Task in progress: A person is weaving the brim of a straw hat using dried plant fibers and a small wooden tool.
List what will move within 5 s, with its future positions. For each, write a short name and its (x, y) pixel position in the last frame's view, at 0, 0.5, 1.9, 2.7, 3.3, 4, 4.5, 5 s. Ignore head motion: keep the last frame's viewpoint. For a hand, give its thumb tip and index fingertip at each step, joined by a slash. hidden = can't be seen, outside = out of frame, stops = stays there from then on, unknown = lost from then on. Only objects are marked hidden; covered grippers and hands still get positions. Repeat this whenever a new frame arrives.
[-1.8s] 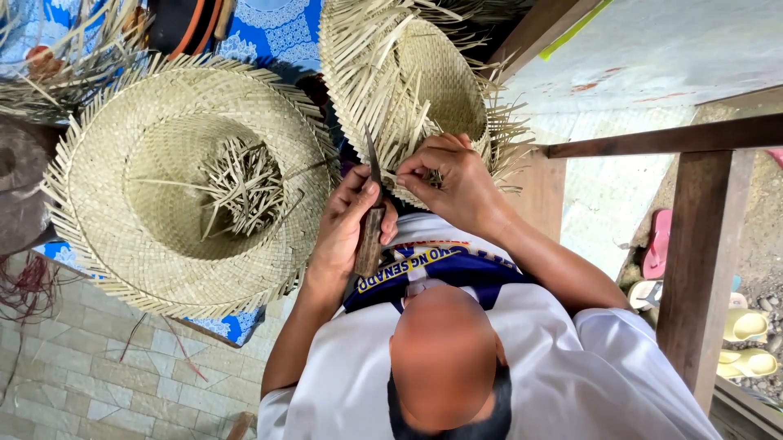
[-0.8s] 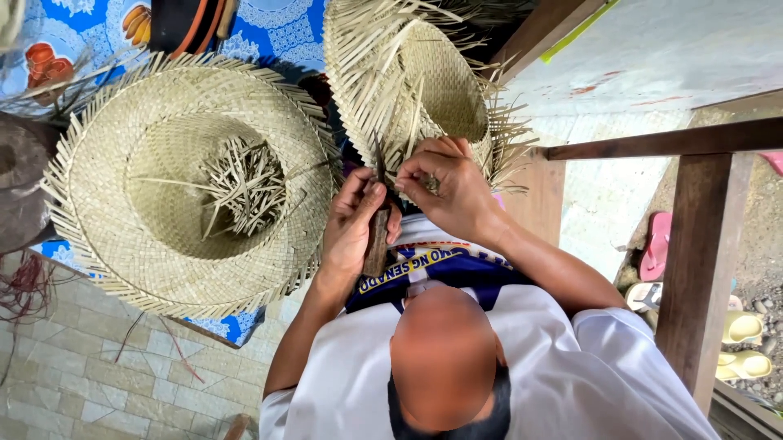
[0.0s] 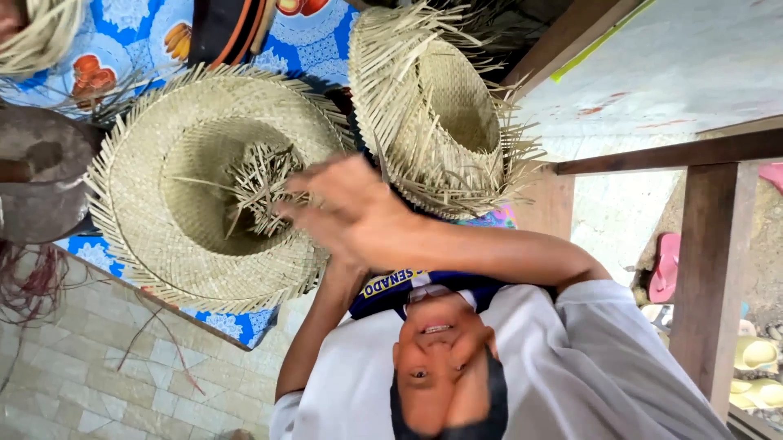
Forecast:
left hand: (359, 192)/(380, 180) (377, 164)/(383, 167) (388, 173)/(384, 191) (382, 170)/(383, 185) (379, 159)/(384, 176) (384, 174)/(380, 170) (387, 174)/(380, 169) (398, 151)/(392, 155)
right hand: (303, 217)/(287, 199) (429, 136)/(418, 135) (393, 150)/(397, 140) (445, 117)/(443, 108) (422, 183)/(424, 181) (414, 184)/(416, 183) (415, 184)/(417, 184) (480, 264)/(481, 262)

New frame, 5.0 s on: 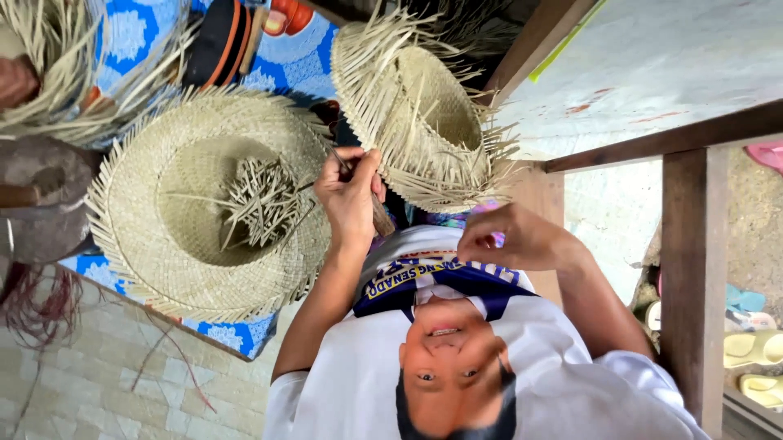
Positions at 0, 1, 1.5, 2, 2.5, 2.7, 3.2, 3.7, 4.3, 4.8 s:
wooden-handled knife: (373, 205) (355, 216) (344, 228) (353, 230) (343, 230) (340, 225) (347, 203) (352, 205) (372, 204) (375, 194)
straw hat with long loose strands: (422, 112) (409, 107) (406, 119) (407, 128) (400, 126) (395, 125) (414, 99) (409, 96) (418, 98) (417, 97)
left hand: (375, 152)/(370, 156) (353, 166)/(346, 182) (342, 177)/(333, 190) (350, 176)/(342, 183) (349, 171)/(336, 167) (341, 165)/(334, 157) (337, 159)/(358, 135) (340, 168)/(356, 143) (355, 172)/(373, 159) (368, 162)/(371, 146)
right hand: (457, 255)/(458, 254) (420, 188)/(437, 189) (439, 199)/(453, 201) (468, 238)/(476, 231) (428, 167)/(419, 147) (424, 160)/(415, 153) (433, 130)/(431, 145) (430, 137)/(428, 144) (434, 141)/(436, 142) (433, 133)/(432, 134)

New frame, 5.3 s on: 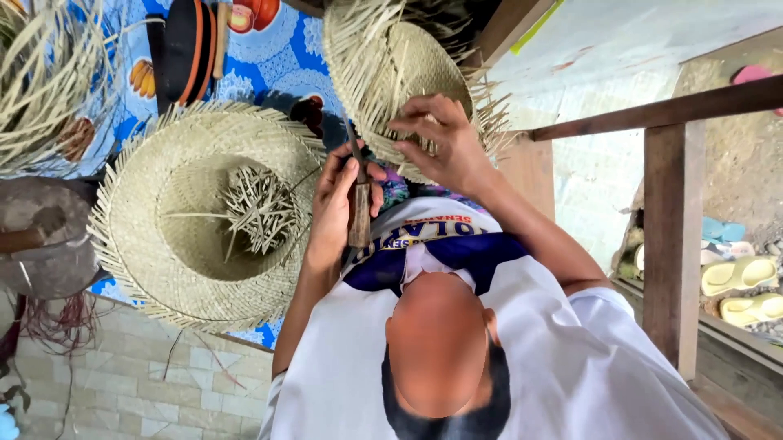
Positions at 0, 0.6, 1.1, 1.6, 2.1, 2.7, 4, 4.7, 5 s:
wooden-handled knife: (361, 191) (366, 186) (368, 191) (371, 191) (372, 188) (372, 188) (370, 189) (372, 166) (376, 192)
straw hat with long loose strands: (406, 86) (403, 68) (403, 82) (402, 83) (401, 82) (401, 84) stops
left hand: (353, 160)/(363, 145) (361, 159)/(369, 138) (363, 161)/(374, 149) (367, 162)/(377, 152) (368, 162)/(377, 151) (369, 162)/(376, 156) (367, 164)/(373, 157) (365, 173)/(364, 160) (372, 165)/(376, 159)
right hand: (393, 139)/(390, 124) (387, 156)/(397, 152) (395, 152)/(396, 148) (395, 159)/(395, 151) (392, 158)/(394, 152) (388, 159)/(393, 153) (393, 164)/(396, 160) (239, 230)/(226, 231) (371, 168)/(368, 168)

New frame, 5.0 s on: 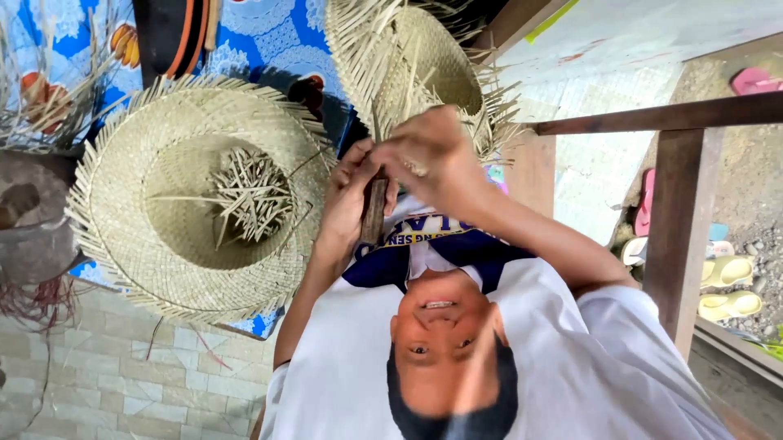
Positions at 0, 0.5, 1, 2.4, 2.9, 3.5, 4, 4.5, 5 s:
wooden-handled knife: (377, 187) (383, 185) (386, 186) (371, 149) (378, 183) (375, 188) (376, 186) (378, 187) (371, 163)
left hand: (375, 159)/(379, 153) (381, 162)/(391, 146) (386, 164)/(393, 144) (362, 166)/(360, 149) (378, 160)/(381, 141) (374, 165)/(379, 143) (377, 165)/(380, 142) (376, 163)/(378, 146) (360, 160)/(363, 139)
right hand: (376, 165)/(372, 164) (413, 155)/(414, 147) (409, 154)/(413, 146) (243, 242)/(239, 228) (411, 153)/(411, 143) (400, 158)/(404, 148) (402, 157)/(405, 148) (403, 155)/(403, 155) (261, 241)/(252, 237)

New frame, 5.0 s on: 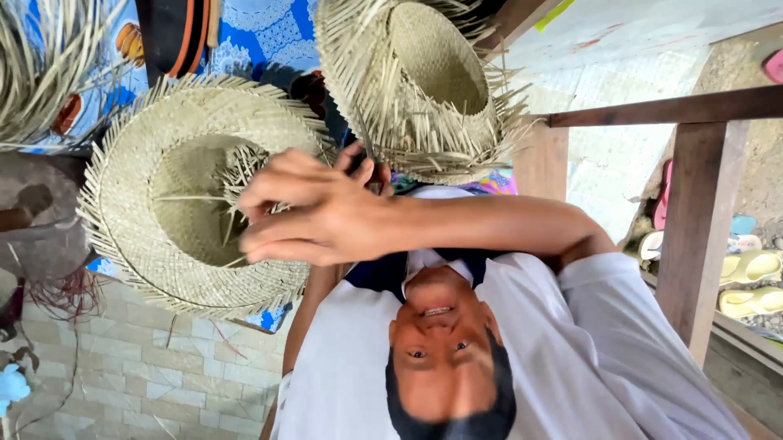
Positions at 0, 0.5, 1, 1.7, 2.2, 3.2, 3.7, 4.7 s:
wooden-handled knife: (372, 165) (375, 184) (378, 185) (379, 184) (373, 215) (378, 186) (381, 185) (377, 155)
straw hat with long loose strands: (416, 83) (414, 76) (414, 72) (416, 70) (420, 60) (417, 69) (419, 67) (421, 74)
left hand: (360, 162)/(364, 141) (373, 160)/(380, 133) (377, 163)/(384, 137) (378, 164)/(380, 147) (364, 172)/(366, 157) (376, 161)/(381, 142) (381, 163)/(383, 143) (367, 159)/(368, 146)
right hand: (253, 251)/(245, 247) (414, 138)/(408, 134) (402, 151)/(402, 145) (400, 152)/(403, 150) (343, 184)/(336, 183) (405, 144)/(406, 142) (410, 143)/(411, 141) (264, 247)/(251, 238)

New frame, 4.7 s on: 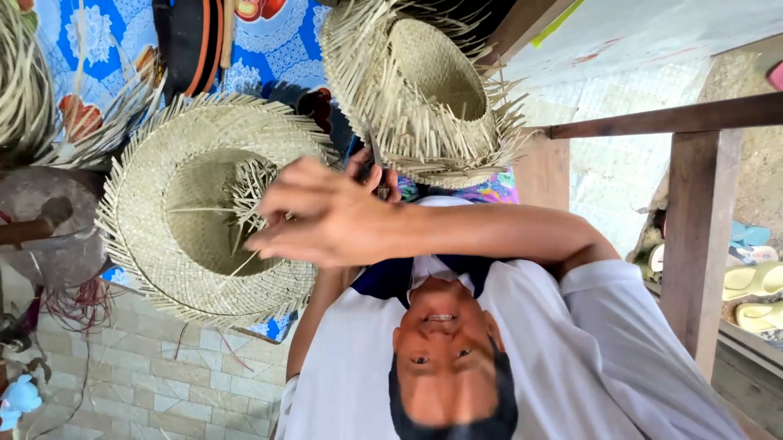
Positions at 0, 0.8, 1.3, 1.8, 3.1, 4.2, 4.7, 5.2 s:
wooden-handled knife: (378, 165) (378, 194) (379, 194) stops
left hand: (369, 169)/(370, 157) (376, 171)/(377, 146) (378, 172)/(382, 153) (379, 173)/(379, 158) (381, 166)/(383, 144) (382, 170)/(387, 148) (384, 168)/(390, 151) (383, 168)/(384, 160)
right hand: (268, 252)/(256, 243) (399, 153)/(404, 150) (403, 155)/(406, 153) (405, 158)/(407, 156) (426, 146)/(425, 141) (408, 156)/(410, 151) (407, 157)/(409, 152) (400, 160)/(403, 159)

